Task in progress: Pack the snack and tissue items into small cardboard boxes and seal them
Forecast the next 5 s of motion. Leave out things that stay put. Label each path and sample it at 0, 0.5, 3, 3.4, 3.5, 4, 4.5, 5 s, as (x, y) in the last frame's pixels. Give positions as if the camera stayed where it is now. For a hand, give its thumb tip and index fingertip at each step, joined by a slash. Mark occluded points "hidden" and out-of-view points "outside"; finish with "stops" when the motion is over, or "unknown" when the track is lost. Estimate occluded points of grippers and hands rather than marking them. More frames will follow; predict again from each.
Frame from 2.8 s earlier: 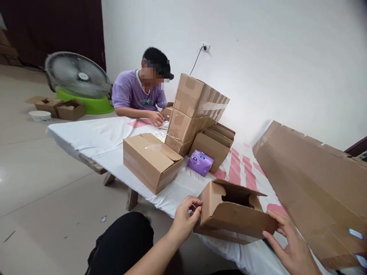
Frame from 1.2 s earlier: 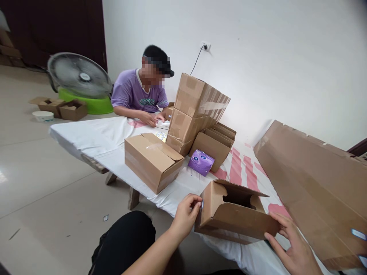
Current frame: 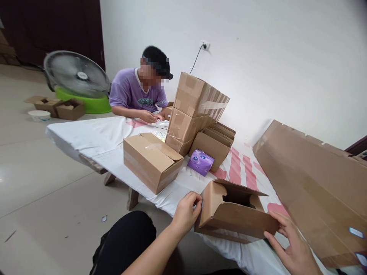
small cardboard box: (236, 212) (236, 211) (237, 214) (237, 214) (237, 214) (238, 217) (234, 224) (245, 224)
green utility knife: hidden hidden (275, 241) (275, 241) (275, 241) (266, 233) (240, 200) (292, 228)
small blue-edged white sticker: (202, 203) (201, 202) hidden (353, 219) stops
right hand: (269, 230)/(269, 212) (269, 231)/(270, 213) (363, 213)/(356, 213) (296, 210)/(294, 208) (278, 227)/(273, 214) (272, 240)/(260, 226) (241, 204)/(229, 189) (294, 233)/(281, 224)

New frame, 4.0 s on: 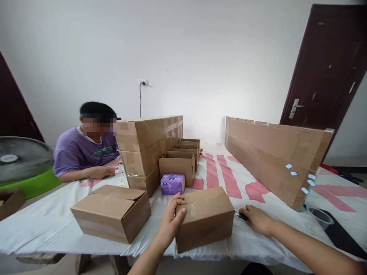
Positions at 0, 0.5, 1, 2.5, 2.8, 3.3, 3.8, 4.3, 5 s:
small cardboard box: (204, 218) (204, 227) (206, 221) (213, 229) (211, 222) (183, 200) (178, 198) (178, 198) (178, 185)
green utility knife: (243, 216) (192, 203) (252, 199) hidden hidden (265, 220) stops
green and white drink carton: hidden hidden hidden hidden hidden (207, 180) (194, 152) (216, 186) (213, 204)
left hand: (185, 208)/(185, 206) (186, 210)/(184, 197) (192, 215)/(192, 206) (189, 265)/(189, 259) (190, 253)/(192, 251) (156, 206)/(160, 209) (190, 164)/(184, 150) (187, 220)/(190, 209) (180, 201)/(173, 202)
right hand: (251, 218)/(240, 213) (200, 205)/(189, 198) (258, 202)/(250, 200) unknown

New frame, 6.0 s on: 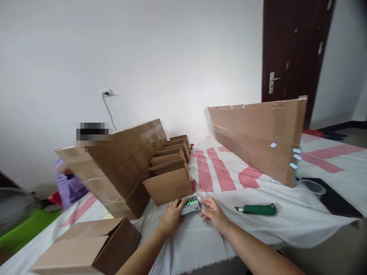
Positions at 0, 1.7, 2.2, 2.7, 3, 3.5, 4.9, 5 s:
small taped cardboard box: (89, 248) (89, 248) (89, 248) (89, 248) (89, 248) (89, 248) (102, 251) (114, 250)
green and white drink carton: (190, 205) (159, 203) stops
small blue-edged white sticker: (273, 181) (273, 181) (263, 175) hidden hidden hidden (261, 145) (261, 145)
left hand: (177, 216)/(186, 199) (169, 209)/(170, 200) (168, 209)/(170, 200) (169, 209)/(170, 200) (169, 209)/(170, 200) (168, 209)/(171, 200) (64, 245)/(67, 241) (82, 247)/(83, 244)
right hand: (201, 209)/(204, 202) (224, 194)/(221, 193) (262, 181)/(263, 177) (256, 171)/(257, 166) (250, 150)/(251, 145) (252, 148)/(254, 144) (196, 225)/(197, 209) (196, 225)/(197, 208)

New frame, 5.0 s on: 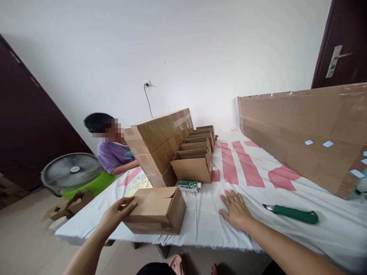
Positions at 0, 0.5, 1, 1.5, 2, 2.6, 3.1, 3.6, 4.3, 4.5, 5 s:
small taped cardboard box: (155, 210) (205, 209) (206, 208) (220, 210) (220, 210) (221, 215) (220, 211) stops
green utility knife: (292, 213) (292, 213) (292, 213) (265, 204) (244, 183) (173, 198) (234, 181) (253, 204) (237, 205) stops
left hand: (137, 201)/(136, 199) (174, 199)/(179, 190) (173, 204)/(179, 193) (186, 206)/(191, 193) stops
right hand: (220, 211)/(221, 196) (235, 204)/(229, 193) (255, 208)/(251, 200) (274, 209)/(267, 204) (244, 175)/(236, 173) (203, 196)/(196, 198) (231, 196)/(229, 203) (258, 197)/(252, 201) (230, 181)/(227, 179) (216, 200)/(208, 191) (216, 201)/(210, 191)

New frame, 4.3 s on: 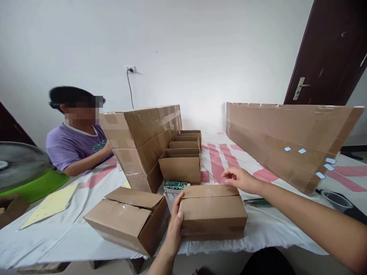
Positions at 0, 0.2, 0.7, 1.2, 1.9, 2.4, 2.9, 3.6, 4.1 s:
right hand: (226, 181)/(222, 179) (213, 201)/(204, 191) (212, 202)/(205, 192) (212, 190)/(206, 193) (212, 188)/(210, 190) (212, 201)/(208, 197) (209, 204)/(210, 206) (211, 207)/(209, 208) (212, 207)/(211, 210)

